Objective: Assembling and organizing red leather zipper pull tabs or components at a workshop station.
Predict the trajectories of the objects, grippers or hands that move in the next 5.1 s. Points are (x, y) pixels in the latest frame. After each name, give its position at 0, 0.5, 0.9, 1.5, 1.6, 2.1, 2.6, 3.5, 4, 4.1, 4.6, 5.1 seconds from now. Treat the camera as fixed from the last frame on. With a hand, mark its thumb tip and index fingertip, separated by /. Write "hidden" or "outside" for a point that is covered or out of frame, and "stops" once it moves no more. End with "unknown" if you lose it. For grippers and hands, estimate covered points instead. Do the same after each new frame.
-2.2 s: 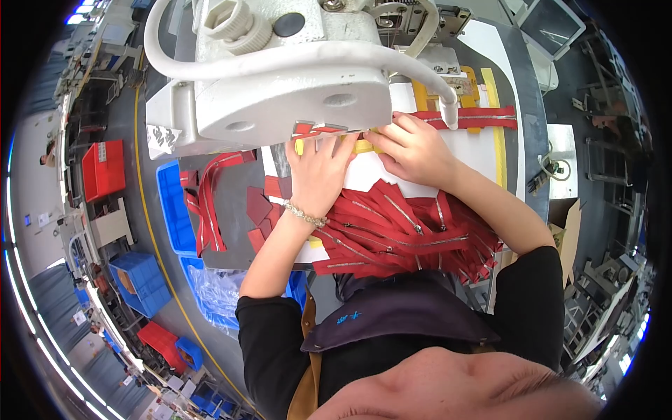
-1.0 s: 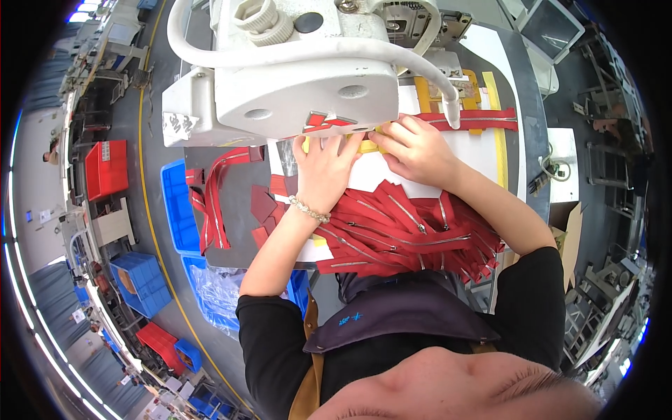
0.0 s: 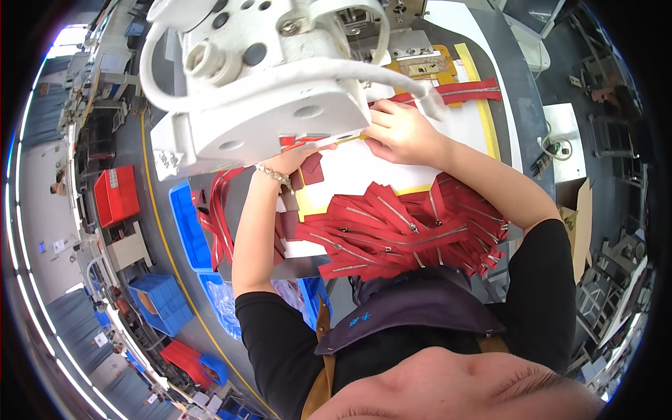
red zipper with leather end tab: (446, 94) (447, 94) (449, 100) (451, 114) (449, 115) (438, 116) (445, 115) (438, 118) (439, 119) (441, 121) (451, 145) (450, 156)
red zipper with leather end tab: (218, 199) (218, 199) (218, 199) (218, 199) (218, 199) (218, 199) (218, 199) (218, 199) (218, 199) (218, 199) (217, 202) (235, 216)
left hand: (333, 146)/(323, 125) (339, 147)/(335, 115) (343, 153)/(328, 153) (346, 165)/(319, 138) (346, 165)/(319, 139) (350, 164)/(324, 140) (348, 164)/(327, 136) (351, 163)/(326, 140) (352, 164)/(332, 142) (352, 163)/(331, 141) (350, 162)/(338, 146) (371, 177)/(369, 146)
right hand: (373, 141)/(369, 134) (376, 138)/(374, 132) (378, 149)/(375, 142) (381, 159)/(382, 151) (381, 160)/(383, 152) (382, 150)/(386, 142) (381, 128)/(374, 104) (385, 125)/(397, 130) (380, 133)/(383, 129) (381, 133)/(386, 130) (393, 169)/(397, 165) (443, 171)/(440, 172)

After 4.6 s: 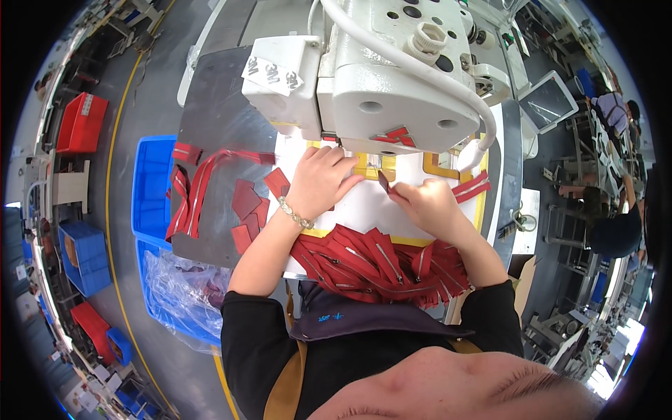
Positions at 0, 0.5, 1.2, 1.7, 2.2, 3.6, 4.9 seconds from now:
red zipper with leather end tab: (452, 194) (446, 203) (417, 220) (382, 235) (374, 220) (374, 226) (371, 219)
red zipper with leather end tab: (207, 168) (229, 190) (206, 198) stops
left hand: (360, 179)/(356, 161) (371, 200)/(383, 172) (369, 188)/(380, 161) (355, 197)/(379, 176) (351, 175)/(368, 156) (361, 186)/(374, 159) (353, 173)/(360, 164)
right hand: (396, 198)/(400, 196) (436, 213)/(434, 213) (399, 231)/(401, 225) (377, 251)/(367, 240) (368, 214)/(345, 222) (369, 210)/(358, 218) (368, 212)/(366, 221)

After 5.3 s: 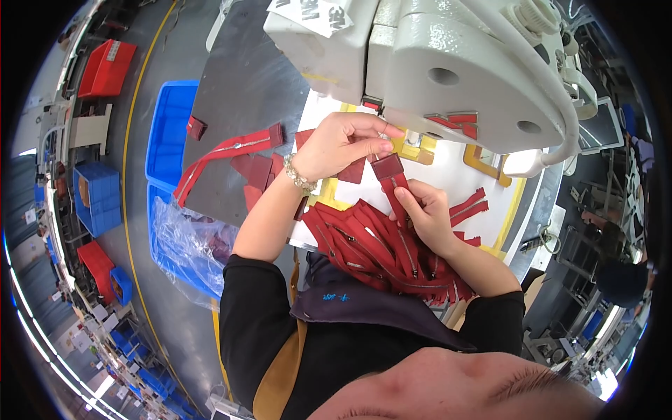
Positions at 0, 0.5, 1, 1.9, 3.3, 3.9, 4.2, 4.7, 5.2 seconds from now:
red zipper with leather end tab: (399, 199) (400, 199) (400, 200) (399, 196) (360, 169) (357, 168) (339, 157) (225, 106) (239, 86)
left hand: (385, 146)/(397, 136) (391, 157)/(402, 138) (392, 160)/(405, 142) (391, 152)/(402, 138) (315, 129)/(329, 109) (327, 125)/(326, 111) (321, 101)/(311, 94) (229, 66)/(236, 64) (178, 88)/(177, 81)
right hand: (396, 191)/(390, 198) (397, 189)/(396, 203) (399, 187)/(390, 196) (398, 187)/(397, 202) (387, 208)/(384, 177) (387, 218)/(371, 211) (385, 224)/(369, 215) (380, 225)/(366, 219) (376, 236)/(364, 232)

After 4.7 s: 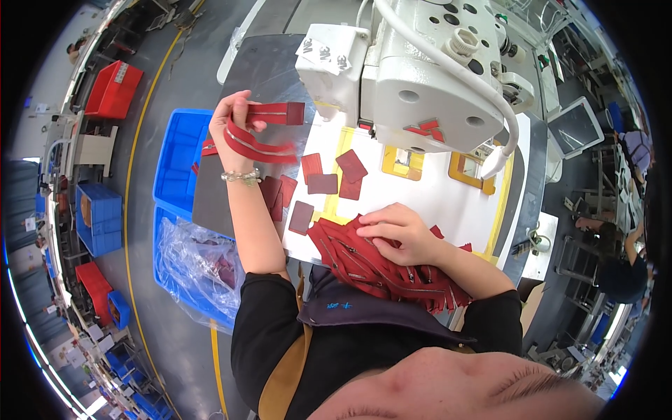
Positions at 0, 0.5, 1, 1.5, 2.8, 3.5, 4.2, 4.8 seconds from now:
red zipper with leather end tab: (239, 131) (250, 116) (262, 117) stops
dark red leather tab: (351, 165) (351, 165) (351, 165) (351, 165) (351, 165) (392, 191) (406, 177) (400, 176)
pile of red leather tabs: (279, 194) (279, 194) (279, 194) (287, 200) (310, 174) stops
left hand: (246, 95)/(251, 94) (197, 112)/(195, 106) (250, 156)/(215, 123) (309, 230)/(281, 163) (338, 203)/(341, 180) (399, 195)/(399, 181) (397, 190)/(401, 179) (394, 179)/(386, 176)
right hand: (378, 237)/(365, 231) (375, 248)/(364, 244) (376, 247)/(366, 244) (376, 247)/(365, 244) (387, 222)/(387, 224) (407, 183)/(407, 184) (412, 179)/(411, 183) (399, 187)/(402, 176)

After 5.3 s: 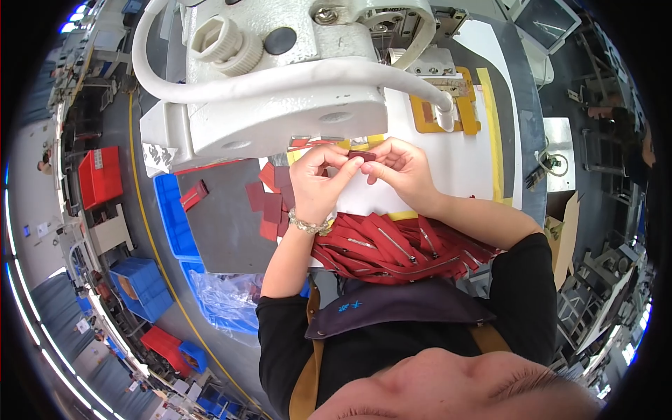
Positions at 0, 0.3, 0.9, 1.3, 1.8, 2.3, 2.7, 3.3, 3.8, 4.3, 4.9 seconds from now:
dark red leather tab: (361, 156) (362, 157) (365, 155) (364, 154) (363, 158) (362, 158) (362, 158) (359, 163) (352, 158) (357, 146) (355, 140)
left hand: (357, 162)/(348, 163) (358, 163)/(348, 164) (361, 162)/(348, 168) (361, 162)/(348, 168) (360, 165)/(342, 171) (366, 173)/(349, 176) (362, 165)/(359, 166) (352, 161)/(344, 168) (346, 155)/(338, 161) (350, 141)/(348, 146) (350, 155)/(345, 141)
right hand: (366, 168)/(370, 162) (369, 167)/(370, 165) (371, 164)/(368, 161) (370, 165)/(369, 160) (368, 168)/(368, 164) (370, 165)/(374, 168) (369, 165)/(374, 169) (364, 172)/(369, 173) (368, 166)/(357, 161) (370, 159)/(362, 151) (375, 151)/(364, 142)

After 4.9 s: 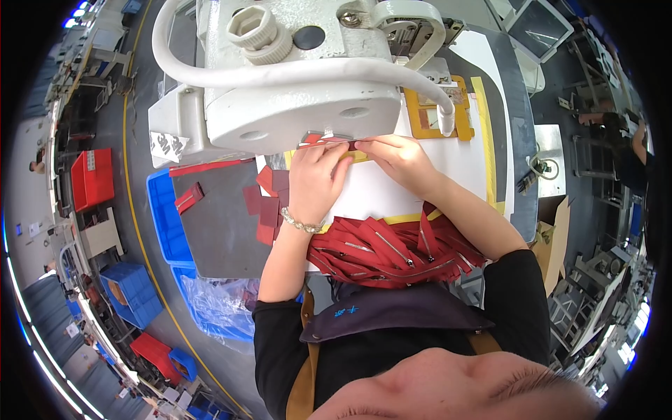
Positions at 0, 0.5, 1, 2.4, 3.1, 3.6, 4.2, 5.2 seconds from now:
left hand: (347, 160)/(343, 146) (354, 168)/(351, 151) (353, 166)/(351, 148) (358, 162)/(351, 168) (346, 160)/(337, 166) (358, 164)/(351, 168) (348, 165)/(338, 171) (398, 272)/(430, 257)
right hand: (372, 157)/(362, 147) (374, 157)/(361, 150) (373, 151)/(370, 145) (372, 159)/(361, 149) (378, 153)/(372, 143) (381, 151)/(372, 141) (389, 153)/(377, 145) (432, 282)/(439, 234)

